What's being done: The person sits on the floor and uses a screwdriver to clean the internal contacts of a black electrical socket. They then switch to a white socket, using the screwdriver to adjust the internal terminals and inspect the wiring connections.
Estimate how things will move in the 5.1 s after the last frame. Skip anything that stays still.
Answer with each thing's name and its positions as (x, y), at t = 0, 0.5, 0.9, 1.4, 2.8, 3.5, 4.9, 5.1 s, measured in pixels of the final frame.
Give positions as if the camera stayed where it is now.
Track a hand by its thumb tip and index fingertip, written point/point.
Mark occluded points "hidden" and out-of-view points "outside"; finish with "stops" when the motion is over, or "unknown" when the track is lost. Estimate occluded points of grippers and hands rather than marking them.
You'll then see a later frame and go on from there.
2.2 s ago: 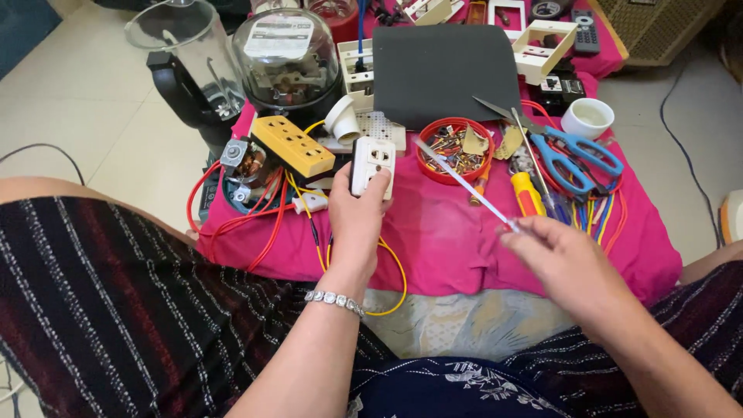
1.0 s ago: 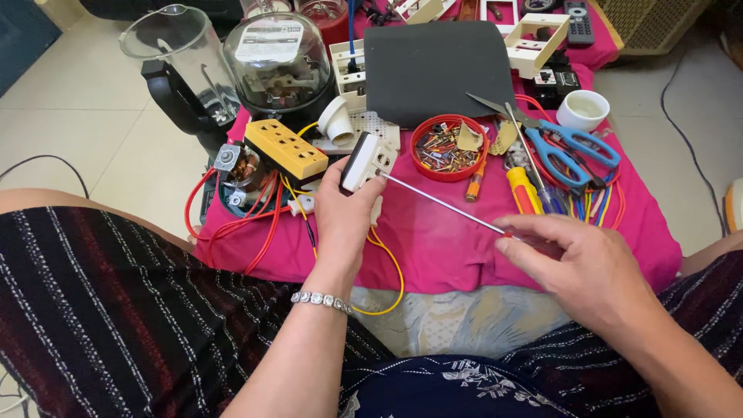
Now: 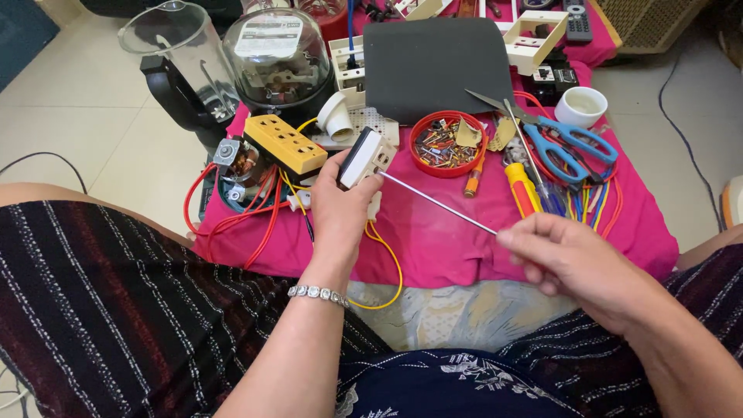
left hand: (374, 181)/(358, 154) (374, 180)/(358, 153) (373, 179)/(353, 150) (373, 178)/(353, 150) (376, 179)/(358, 152) (381, 176)/(362, 147) (383, 172)/(364, 141) (384, 170)/(367, 140)
right hand: (507, 238)/(511, 255) (514, 220)/(511, 260) (505, 237)/(506, 262) (506, 234)/(505, 259) (503, 242)/(491, 238) (509, 225)/(498, 253) (504, 226)/(499, 265) (505, 230)/(495, 264)

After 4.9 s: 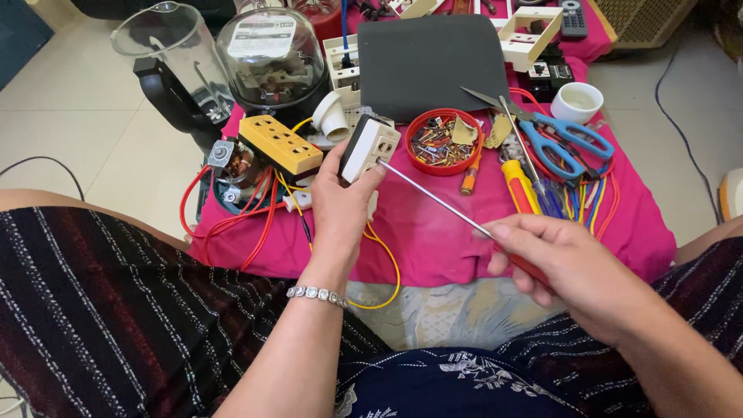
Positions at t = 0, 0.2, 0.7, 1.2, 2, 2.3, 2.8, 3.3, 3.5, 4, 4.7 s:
white socket with black base: (368, 150) (370, 148) (369, 149) (372, 149) (377, 151) (383, 150) (378, 151) (380, 146) (382, 146) (380, 149) (387, 144)
long red-handled screwdriver: (468, 221) (468, 225) (472, 229) (478, 232) (474, 238) (481, 243) (518, 179) hidden hidden hidden (484, 215)
left hand: (378, 172)/(359, 141) (379, 170)/(362, 140) (378, 168)/(360, 138) (381, 170)/(363, 139) (384, 173)/(367, 140) (389, 172)/(374, 137) (346, 154)/(381, 149) (355, 147)/(369, 146) (367, 147)/(376, 146) (353, 151)/(378, 156) (393, 144)/(393, 151)
right hand: (500, 225)/(496, 264) (501, 228)/(492, 263) (503, 236)/(493, 261) (512, 231)/(488, 246) (505, 241)/(501, 284) (527, 246)/(492, 247) (522, 215)/(521, 188) (403, 165)/(406, 154) (376, 172)/(397, 141) (386, 183)/(397, 139) (401, 127)/(403, 148)

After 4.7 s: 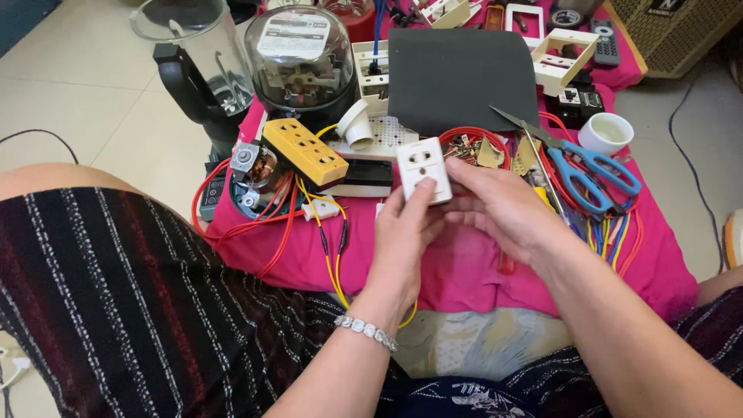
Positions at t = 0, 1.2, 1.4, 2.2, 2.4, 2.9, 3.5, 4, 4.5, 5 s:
white socket with black base: (423, 172) (418, 114) (419, 115) (430, 120) (429, 119) (427, 118) (452, 104) (525, 97) (427, 124) (392, 159)
dark grey sheet: (461, 79) (555, 1) outside outside stops
cream plastic mounting box: (447, 12) (447, 12) (447, 12) (444, 43) (455, 35) (478, 128) (489, 132) stops
left hand: (434, 176)/(425, 177) (424, 104)/(428, 113) (427, 104)/(429, 114) (433, 107)/(430, 119) (432, 107)/(432, 118) (435, 106)/(435, 117) (458, 85)/(455, 112) (431, 122)/(432, 117) (427, 160)/(428, 152) (444, 209)/(439, 212)
right hand: (442, 158)/(437, 176) (561, 22)/(559, 26) (543, 18)/(551, 20) (450, 55)/(450, 47) (466, 40)/(472, 32) (495, 127)/(493, 120) (470, 112)/(462, 116) (546, 92)/(534, 101) (446, 113)/(451, 125) (407, 157)/(412, 158)

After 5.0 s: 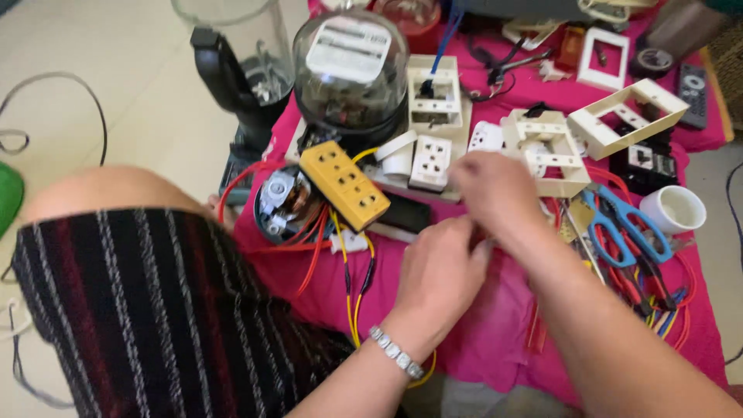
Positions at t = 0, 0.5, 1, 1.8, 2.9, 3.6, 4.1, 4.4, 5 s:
cream plastic mounting box: (546, 152) (546, 152) (546, 152) (546, 152) (491, 208) (499, 254) (502, 249) (494, 246) (481, 243)
white plug with yellow wire: hidden (420, 279) (441, 271) (419, 270) (406, 268) stops
small crumpled white wad: hidden hidden hidden hidden hidden hidden (612, 257) (662, 241) (735, 219)
left hand: (485, 247)/(477, 245) (531, 337)/(515, 342) (433, 288)/(423, 253) (405, 281)/(402, 257) (487, 254)/(494, 243) (518, 299)/(511, 262) (509, 288)/(508, 263) (503, 284)/(504, 259) (491, 271)/(494, 258)
right hand: (451, 171)/(454, 172) (549, 286)/(553, 294) (540, 310)/(562, 286) (555, 301)/(555, 295) (537, 327)/(539, 307) (542, 278)/(531, 254) (635, 263)/(620, 249) (655, 264)/(663, 259) (740, 226)/outside

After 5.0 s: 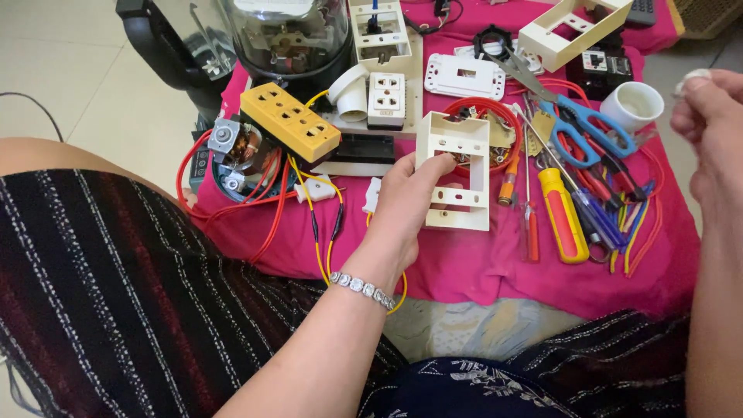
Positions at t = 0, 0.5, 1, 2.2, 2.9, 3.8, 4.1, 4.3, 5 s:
small crumpled white wad: (693, 81) (632, 103) (639, 98) (646, 99) (646, 96) (646, 135) hidden hidden hidden
right hand: (699, 86)/(704, 76) (640, 101)/(648, 89) (652, 94)/(636, 86) (642, 102)/(645, 94) (649, 90)/(643, 83) (662, 130)/(666, 136) (633, 116)/(636, 116) (572, 150)/(599, 148) (579, 157)/(580, 156)

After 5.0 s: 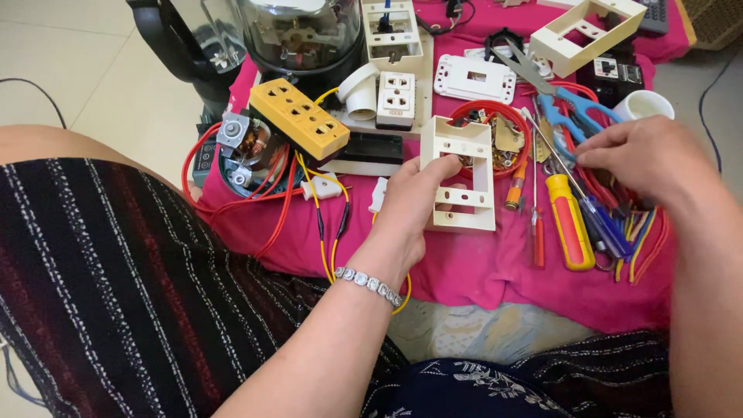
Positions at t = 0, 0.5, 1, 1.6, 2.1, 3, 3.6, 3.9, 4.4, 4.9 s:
cream plastic mounting box: (459, 174) (459, 176) (456, 177) (461, 163) (475, 148) (459, 60) stops
small crumpled white wad: hidden hidden (675, 111) (649, 136) (631, 154) stops
round red dish of screws: (489, 138) (489, 138) (489, 138) (489, 138) (489, 138) (489, 138) (467, 158) (473, 178) (457, 189) (462, 192)
tan sandpaper scrap: (509, 135) (509, 135) (509, 135) (509, 135) (509, 135) (509, 135) (588, 114) (629, 123) (675, 133) (662, 174)
tan sandpaper scrap: (546, 138) (546, 138) (546, 138) (546, 138) (546, 138) (546, 138) (546, 138) (554, 141) (669, 144) (656, 188)
left hand: (448, 162)/(454, 160) (449, 162)/(457, 161) (446, 163)/(454, 162) (442, 151)/(451, 154) (442, 142)/(456, 151) (472, 184)/(463, 152) (458, 195)/(450, 180) (456, 216)/(451, 203) (453, 226)/(446, 194) (436, 194)/(427, 200)
right hand: (586, 161)/(587, 160) (576, 167)/(567, 156) (682, 114)/(688, 109) (619, 107)/(613, 96) (513, 143)/(493, 157) (560, 121)/(559, 121) (594, 115)/(596, 123) (554, 139)/(567, 132) (696, 124)/(705, 118) (675, 157)/(678, 152)

